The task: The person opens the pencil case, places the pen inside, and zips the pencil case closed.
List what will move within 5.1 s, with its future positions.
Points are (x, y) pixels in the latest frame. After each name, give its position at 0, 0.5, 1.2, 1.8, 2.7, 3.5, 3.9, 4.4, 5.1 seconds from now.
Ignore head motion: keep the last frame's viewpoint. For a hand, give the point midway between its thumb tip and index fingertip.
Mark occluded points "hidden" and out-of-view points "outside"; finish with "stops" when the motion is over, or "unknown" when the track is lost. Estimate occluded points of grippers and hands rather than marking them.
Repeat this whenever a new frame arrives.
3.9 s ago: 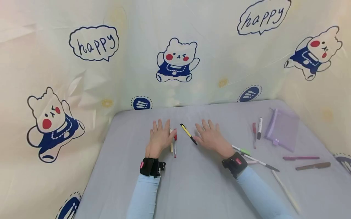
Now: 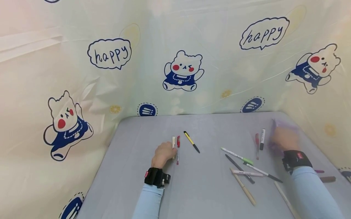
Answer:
translucent purple pencil case: (285, 131) (277, 132) (277, 132) (276, 134) (277, 136) stops
short cream pen: (174, 145) (174, 145) (172, 147) (175, 146) (187, 142) (214, 139) (230, 135) (247, 135) (264, 137)
left hand: (168, 153) (168, 152) (167, 152) (169, 149) (181, 145) (208, 143) (224, 140) (241, 141) (259, 142)
right hand: (270, 140) (275, 137) (280, 134) (279, 133) (281, 140) (278, 142) stops

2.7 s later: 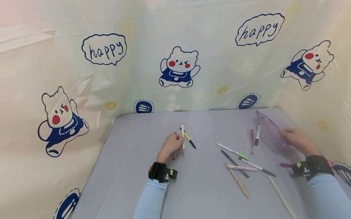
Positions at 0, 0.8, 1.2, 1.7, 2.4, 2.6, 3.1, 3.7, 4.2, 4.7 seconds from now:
short cream pen: (183, 137) (208, 134) (224, 131) (240, 131) (257, 134) (258, 132) (262, 131) (266, 133) hidden hidden
left hand: (177, 141) (204, 139) (220, 136) (236, 137) (254, 138) (255, 137) (258, 136) (263, 137) (260, 133) (250, 128)

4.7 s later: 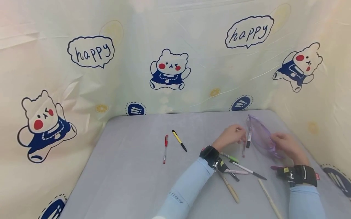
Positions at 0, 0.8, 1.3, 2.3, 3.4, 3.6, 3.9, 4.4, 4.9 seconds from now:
red-capped clear pen: (165, 149) (165, 149) (165, 149) (165, 149) (167, 148) (172, 147) (180, 144) (194, 142) (209, 139)
left hand: (240, 131) (206, 130) (180, 130) (159, 146) (162, 151) (166, 150) (175, 147) (188, 144) (206, 141)

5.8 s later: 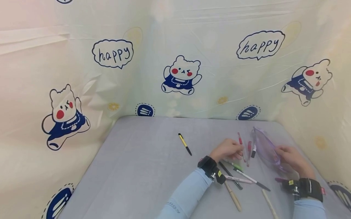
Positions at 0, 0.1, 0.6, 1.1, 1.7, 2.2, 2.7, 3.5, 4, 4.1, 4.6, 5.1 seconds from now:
red-capped clear pen: (242, 147) (244, 148) (258, 151) (260, 153) (266, 155) (270, 156) hidden hidden hidden hidden hidden hidden
left hand: (238, 150) (240, 151) (253, 153) (256, 155) (260, 154) (252, 150) (230, 139) (197, 138) (181, 141) (180, 143) stops

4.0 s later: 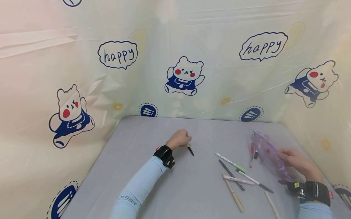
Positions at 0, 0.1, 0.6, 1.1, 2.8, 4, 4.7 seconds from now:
yellow and black pen: (189, 147) (189, 147) (189, 145) (189, 143) (243, 150) (262, 156) (268, 156)
left hand: (184, 141) (182, 143) (181, 146) (183, 144) (236, 150) (257, 155) (264, 157)

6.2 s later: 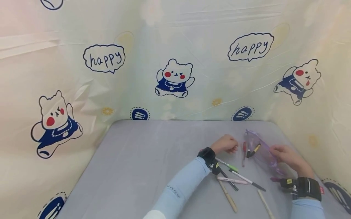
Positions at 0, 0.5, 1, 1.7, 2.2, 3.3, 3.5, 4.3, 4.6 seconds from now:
white pen with green cap: (225, 164) (225, 164) (225, 164) (224, 164) (223, 158) (241, 149) (242, 148) (250, 150) (252, 147)
left hand: (233, 146) (225, 146) (223, 154) (218, 163) (220, 160) (239, 150) (242, 150) (249, 153) (250, 152)

